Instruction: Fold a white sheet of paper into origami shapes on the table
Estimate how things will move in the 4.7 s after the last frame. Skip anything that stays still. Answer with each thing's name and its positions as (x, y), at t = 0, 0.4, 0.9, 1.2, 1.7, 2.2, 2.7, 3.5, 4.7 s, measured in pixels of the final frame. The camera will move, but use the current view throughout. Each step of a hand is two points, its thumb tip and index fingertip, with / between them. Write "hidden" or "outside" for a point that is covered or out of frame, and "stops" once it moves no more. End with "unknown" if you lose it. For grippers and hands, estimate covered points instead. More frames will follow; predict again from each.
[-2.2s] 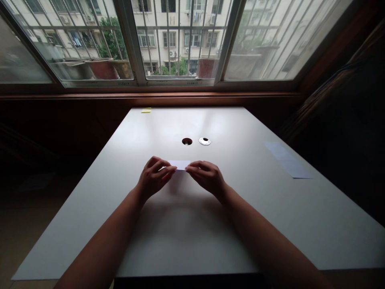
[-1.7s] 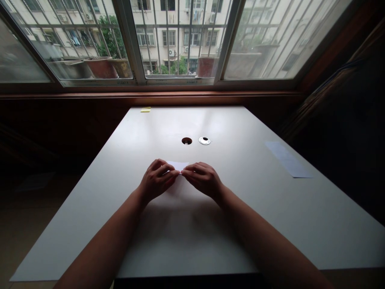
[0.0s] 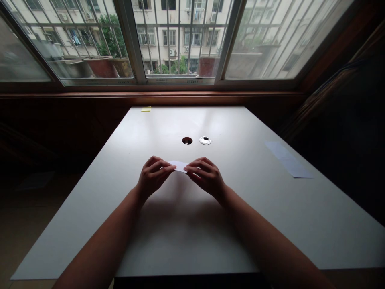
white square sheet of paper: (179, 165) (181, 166) (181, 169) (180, 168) (179, 165) (178, 166) (170, 155) (183, 164) (166, 150)
left hand: (172, 171)/(177, 168) (172, 171)/(177, 167) (170, 168)/(173, 166) (176, 175)/(181, 172) (173, 173)/(177, 170) (172, 173)/(177, 171) (158, 160)/(159, 157) (175, 168)/(169, 152) (157, 155)/(149, 145)
right hand: (189, 173)/(185, 169) (189, 174)/(184, 171) (188, 176)/(184, 172) (186, 176)/(181, 173) (189, 173)/(184, 171) (188, 174)/(183, 173) (201, 162)/(198, 160) (196, 159)/(195, 165) (190, 168)/(184, 163)

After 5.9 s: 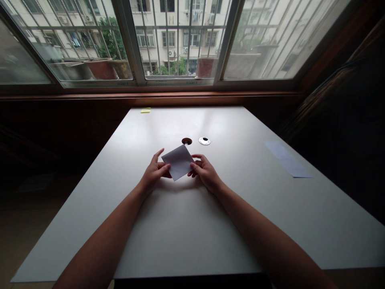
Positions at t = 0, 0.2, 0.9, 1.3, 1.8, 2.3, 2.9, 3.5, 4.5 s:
white square sheet of paper: (178, 162) (179, 163) (183, 168) (183, 168) (183, 168) (181, 167) (172, 161) (170, 168) (173, 166)
left hand: (171, 165)/(163, 149) (168, 163)/(163, 149) (175, 177)/(177, 158) (177, 181)/(177, 158) (177, 180)/(178, 158) (172, 170)/(177, 167) (160, 158)/(162, 156) (160, 155)/(161, 157) (168, 160)/(173, 162)
right hand: (191, 163)/(192, 158) (191, 163)/(191, 158) (196, 160)/(193, 156) (197, 159)/(194, 155) (197, 159)/(193, 156) (197, 159)/(191, 158) (190, 166)/(188, 157) (184, 180)/(181, 167) (190, 167)/(188, 161)

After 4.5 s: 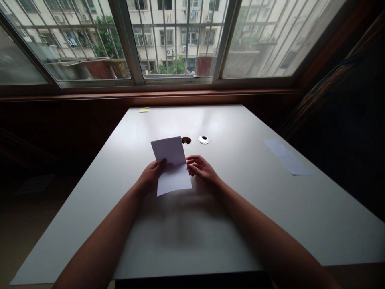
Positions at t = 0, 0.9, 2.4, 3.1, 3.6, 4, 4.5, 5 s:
white square sheet of paper: (172, 165) (173, 168) (175, 172) (179, 174) (177, 187) (177, 178) (176, 172) (179, 167)
left hand: (167, 159)/(173, 161) (168, 162)/(172, 164) (171, 164)/(173, 162) (171, 170)/(168, 153) (176, 179)/(189, 171) (166, 172)/(169, 168) (153, 158)/(158, 161) (158, 167)/(164, 163)
right hand: (189, 166)/(188, 161) (189, 167)/(185, 160) (191, 163)/(187, 168) (186, 174)/(184, 171) (187, 178)/(185, 177) (182, 175)/(184, 175) (193, 166)/(193, 164) (197, 166)/(203, 144)

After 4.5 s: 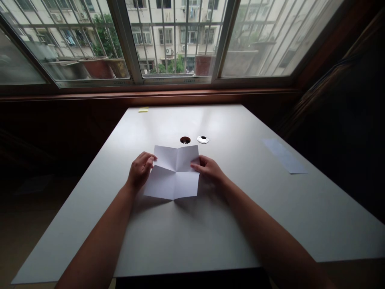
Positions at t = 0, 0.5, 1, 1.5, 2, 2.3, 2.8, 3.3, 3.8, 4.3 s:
white square sheet of paper: (175, 172) (178, 167) (179, 172) (178, 171) (178, 172) (180, 172) (182, 172) (183, 171) (182, 172) (185, 187)
left hand: (152, 158)/(157, 161) (158, 167)/(163, 163) (169, 175)/(173, 165) (170, 176)/(169, 161) (149, 184)/(149, 167) (143, 184)/(146, 167) (145, 187)/(157, 173) (153, 186)/(163, 176) (151, 183)/(159, 177) (148, 186)/(156, 184)
right hand: (192, 166)/(192, 163) (196, 165)/(201, 143) (186, 178)/(179, 169) (191, 186)/(184, 170) (202, 196)/(194, 176) (204, 196)/(196, 177) (212, 188)/(200, 175) (211, 190)/(198, 176) (209, 189)/(200, 176) (212, 192)/(197, 184)

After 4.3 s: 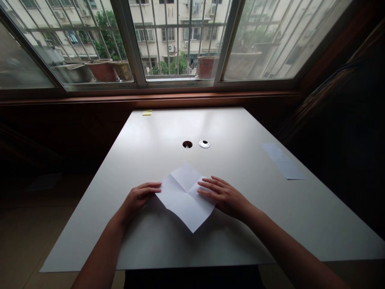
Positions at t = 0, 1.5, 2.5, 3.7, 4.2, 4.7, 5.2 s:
white square sheet of paper: (187, 194) (186, 191) (188, 187) (195, 186) (191, 191) (191, 190) (197, 194)
left hand: (154, 194)/(162, 192) (165, 200)/(168, 201) (164, 193)/(165, 182) (181, 193)/(191, 179) (182, 185)/(183, 167) (183, 195)/(174, 168) (169, 189)/(183, 185)
right hand: (211, 200)/(198, 193) (202, 208)/(198, 208) (205, 186)/(216, 197) (203, 178)/(195, 180) (199, 166)/(189, 174) (193, 175)/(185, 168) (196, 181)/(187, 172)

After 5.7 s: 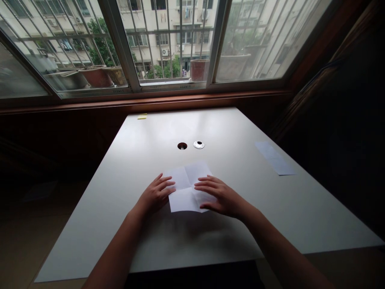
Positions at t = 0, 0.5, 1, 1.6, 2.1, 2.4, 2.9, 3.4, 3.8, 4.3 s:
white square sheet of paper: (189, 189) (187, 192) (185, 188) (184, 183) (185, 182) (188, 182) (186, 181) (186, 187) (184, 189) (190, 174)
left hand: (169, 194)/(177, 192) (172, 207)/(179, 197) (163, 200)/(168, 200) (162, 191)/(160, 196) (170, 189)/(176, 179) (182, 186)/(181, 177) (183, 173)/(179, 162) (184, 174)/(180, 168) (181, 175)/(177, 178) (176, 170)/(176, 173)
right hand: (202, 207)/(194, 189) (210, 206)/(195, 199) (207, 201)/(197, 198) (199, 181)/(211, 189) (198, 180)/(206, 186) (199, 179)/(204, 183) (200, 176)/(204, 181) (200, 178)/(204, 182) (201, 175)/(205, 179) (204, 169)/(203, 164)

